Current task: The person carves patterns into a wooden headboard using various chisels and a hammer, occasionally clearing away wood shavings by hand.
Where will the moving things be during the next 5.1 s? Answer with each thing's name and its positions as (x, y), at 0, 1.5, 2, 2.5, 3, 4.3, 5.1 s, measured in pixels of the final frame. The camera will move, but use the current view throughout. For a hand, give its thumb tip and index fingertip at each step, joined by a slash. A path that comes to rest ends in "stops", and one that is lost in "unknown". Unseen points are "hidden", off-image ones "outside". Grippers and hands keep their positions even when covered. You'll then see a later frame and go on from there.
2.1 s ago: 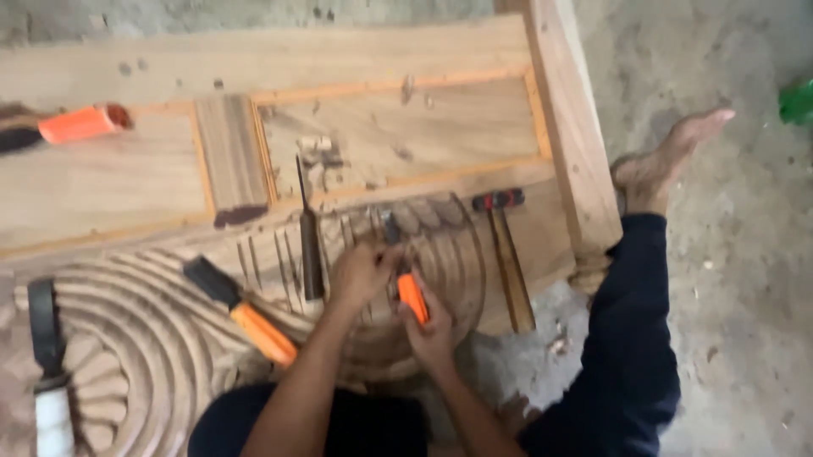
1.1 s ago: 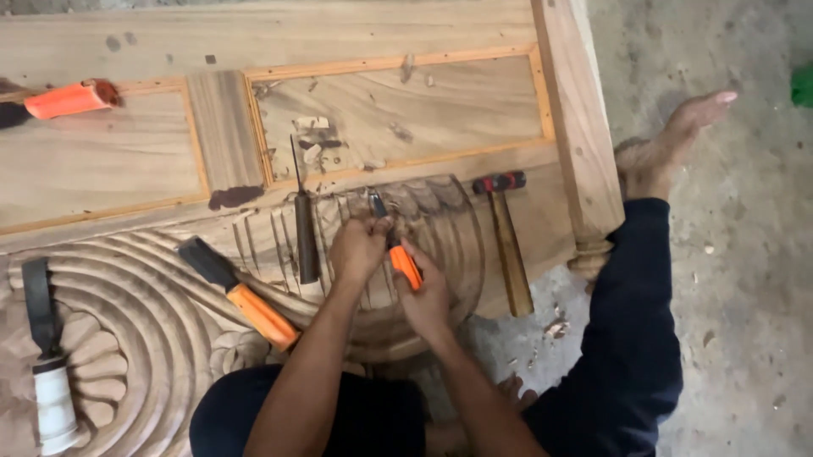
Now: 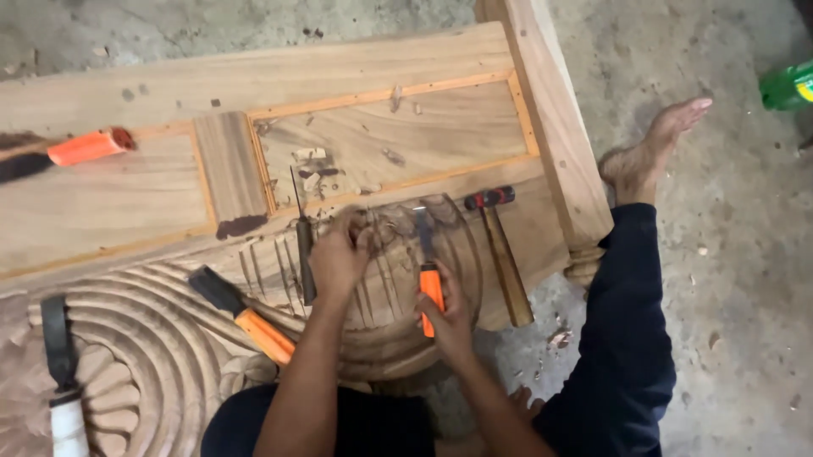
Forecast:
narrow chisel with orange handle: (429, 270) (390, 291) (390, 286) (389, 283) (389, 281) (380, 254) (378, 269)
left hand: (376, 227)/(369, 223) (383, 257)/(387, 263) (381, 250)/(384, 266) (379, 245)/(382, 259) (378, 242)/(380, 254) (373, 230)/(377, 238) (366, 236)/(371, 247)
right hand: (417, 295)/(427, 259) (409, 307)/(397, 281) (399, 307)/(398, 276) (395, 299)/(394, 269) (420, 320)/(403, 301) (409, 293)/(395, 284) (398, 288)/(384, 268)

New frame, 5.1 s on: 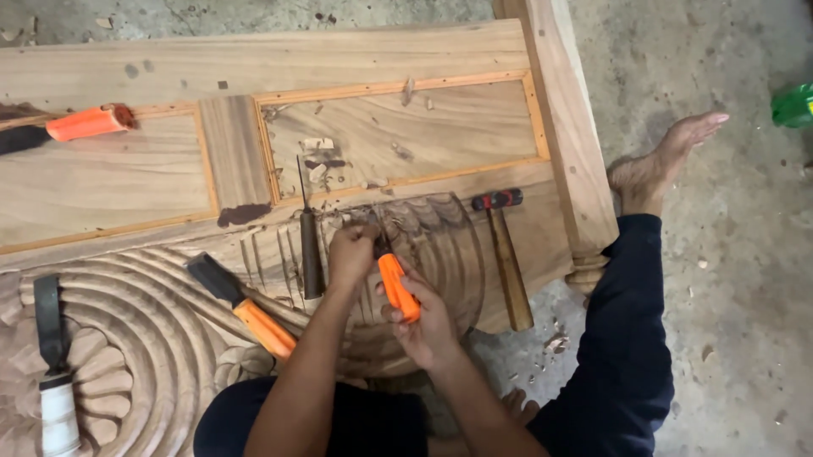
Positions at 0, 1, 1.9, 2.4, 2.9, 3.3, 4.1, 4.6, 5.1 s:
narrow chisel with orange handle: (387, 261) (389, 269) (405, 289) (395, 287) (393, 278) (399, 291) (394, 254) (398, 287) (398, 276)
left hand: (375, 228)/(380, 239) (378, 229)/(380, 243) (407, 255)/(403, 263) (394, 253)/(387, 263) (393, 248)/(387, 260) (396, 256)/(391, 266) (381, 225)/(383, 231) (401, 256)/(394, 263) (397, 257)/(395, 262)
right hand: (407, 282)/(394, 261) (423, 315)/(415, 283) (400, 318)/(415, 283) (391, 314)/(404, 279) (392, 303)/(402, 268) (398, 317)/(408, 282) (401, 288)/(421, 254) (392, 313)/(410, 280) (393, 302)/(406, 267)

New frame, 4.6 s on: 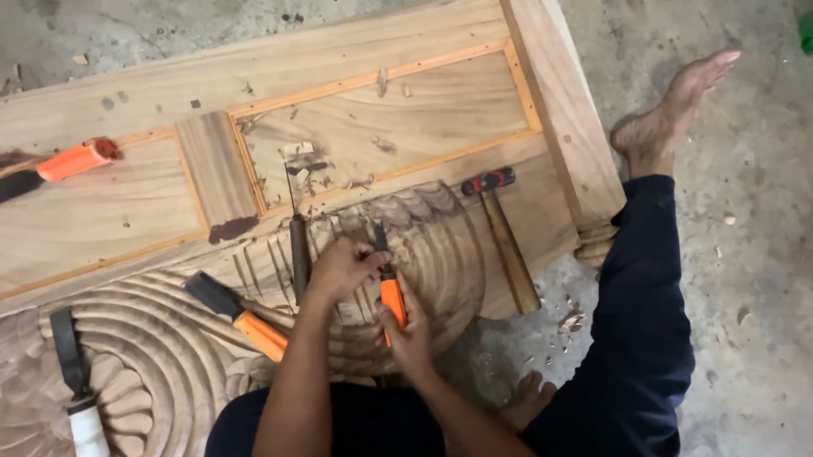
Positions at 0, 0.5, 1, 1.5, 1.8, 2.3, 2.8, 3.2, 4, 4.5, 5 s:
narrow chisel with orange handle: (387, 281) (387, 269) (385, 265) (359, 258) (385, 278) (386, 274) (377, 267) (382, 278) (387, 271) (373, 255) (439, 245)
left hand: (385, 251)/(381, 258) (384, 251)/(384, 256) (381, 241)/(379, 249) (361, 227)/(365, 237) (383, 246)/(380, 255) (380, 240)/(377, 247) (373, 235)/(372, 247) (369, 237)/(375, 242) (378, 239)/(380, 247) (365, 229)/(370, 234) (368, 233)/(375, 202)
right hand: (384, 307)/(401, 272) (384, 296)/(395, 259) (381, 295)/(394, 257) (365, 277)/(379, 243) (381, 307)/(393, 267) (383, 301)/(395, 260) (364, 287)/(378, 249) (380, 305)/(390, 263) (384, 296)/(393, 254) (377, 290)/(383, 248) (436, 273)/(447, 239)

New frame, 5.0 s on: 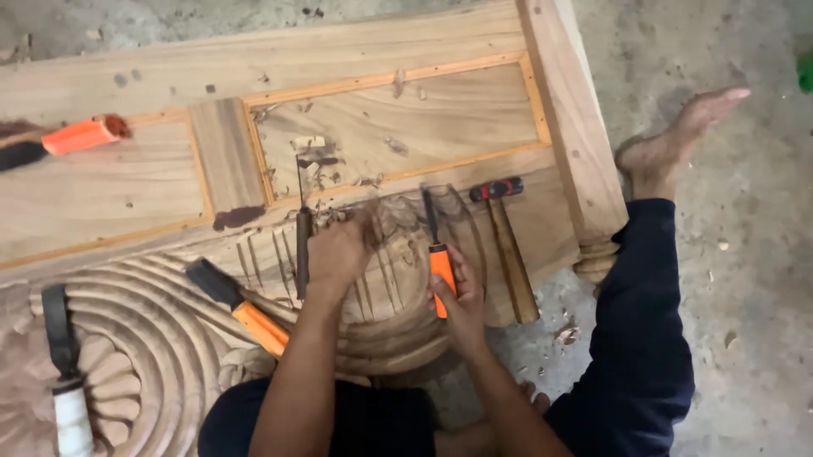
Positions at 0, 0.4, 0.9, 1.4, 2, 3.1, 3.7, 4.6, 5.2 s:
narrow chisel with orange handle: (438, 251) (415, 260) (406, 253) (406, 252) (400, 249) (401, 256) (395, 258) (403, 265) (404, 262)
left hand: (369, 235)/(377, 204) (413, 243)/(394, 264) (400, 235)/(400, 249) (397, 231)/(397, 245) (395, 231)/(392, 243) (397, 237)/(394, 250) (390, 239)/(388, 249) (395, 241)/(390, 250) (399, 242)/(396, 258)
right hand: (434, 279)/(446, 246) (427, 275)/(421, 248) (419, 266)/(414, 240) (417, 263)/(411, 237) (408, 261)/(403, 235) (411, 270)/(406, 243) (404, 268)/(397, 242) (410, 285)/(409, 256) (409, 280)/(409, 252)

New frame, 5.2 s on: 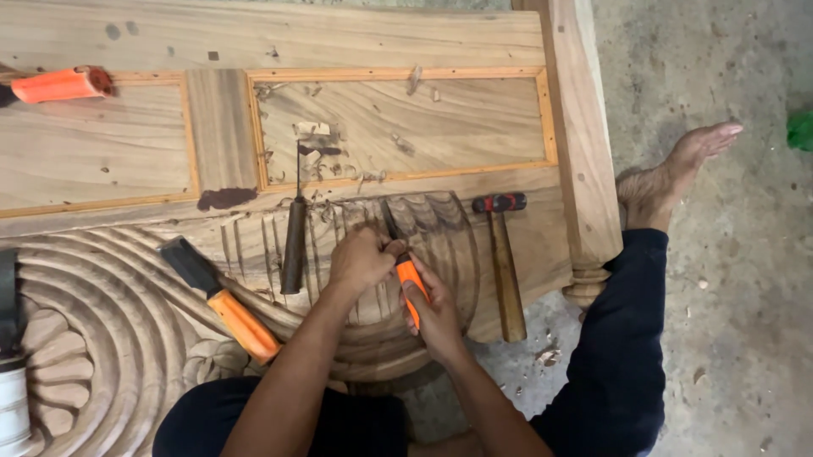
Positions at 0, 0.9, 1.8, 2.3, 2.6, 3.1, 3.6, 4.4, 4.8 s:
narrow chisel with orange handle: (404, 264) (423, 254) (398, 285) (395, 280) (395, 273) (404, 280) (400, 268) (402, 266) (399, 258)
left hand: (402, 243)/(396, 259) (364, 217)/(368, 200) (398, 248)/(388, 258) (396, 243)/(389, 250) (390, 228)/(391, 235) (397, 242)/(392, 252) (396, 232)/(391, 244) (401, 248)/(394, 252) (397, 243)/(390, 251)
right hand: (407, 283)/(409, 255) (414, 294)/(438, 254) (393, 318)/(406, 278) (387, 310)/(404, 270) (386, 309)/(401, 270) (401, 313)/(411, 272) (396, 299)/(406, 260) (398, 297)/(409, 257) (395, 290)/(406, 250)

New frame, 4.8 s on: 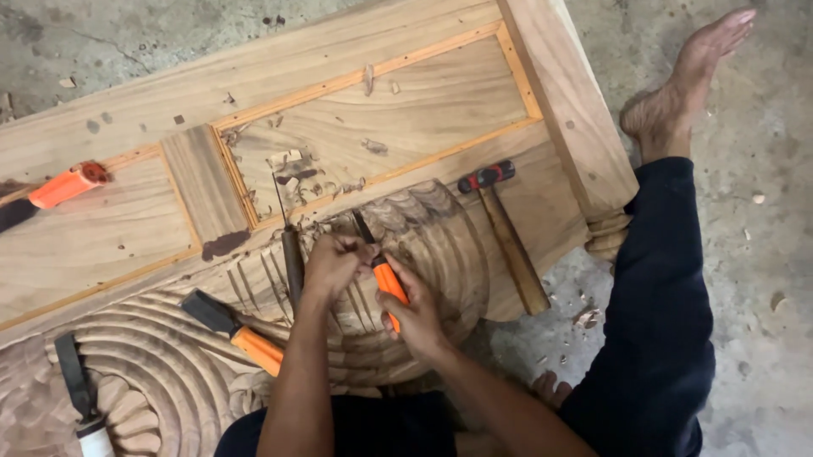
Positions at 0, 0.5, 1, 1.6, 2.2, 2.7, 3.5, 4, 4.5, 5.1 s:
narrow chisel with orange handle: (381, 267) (393, 292) (387, 289) (377, 269) (378, 276) (377, 275) (374, 272) (368, 282) (379, 283) (379, 276)
left hand: (377, 252)/(373, 261) (390, 266)/(383, 270) (386, 265)/(368, 249) (375, 249)/(379, 259) (377, 249)/(381, 262) (371, 244)/(370, 253) (371, 244)/(373, 261) (358, 250)/(362, 265) (373, 261)/(371, 268) (370, 254)/(372, 260)
right hand: (379, 300)/(387, 257) (403, 312)/(400, 284) (394, 303)/(393, 271) (381, 286)/(381, 255) (380, 292)/(383, 259) (379, 293)/(380, 262) (374, 285)/(373, 252) (373, 298)/(367, 265) (379, 317)/(389, 274) (380, 314)/(389, 272)

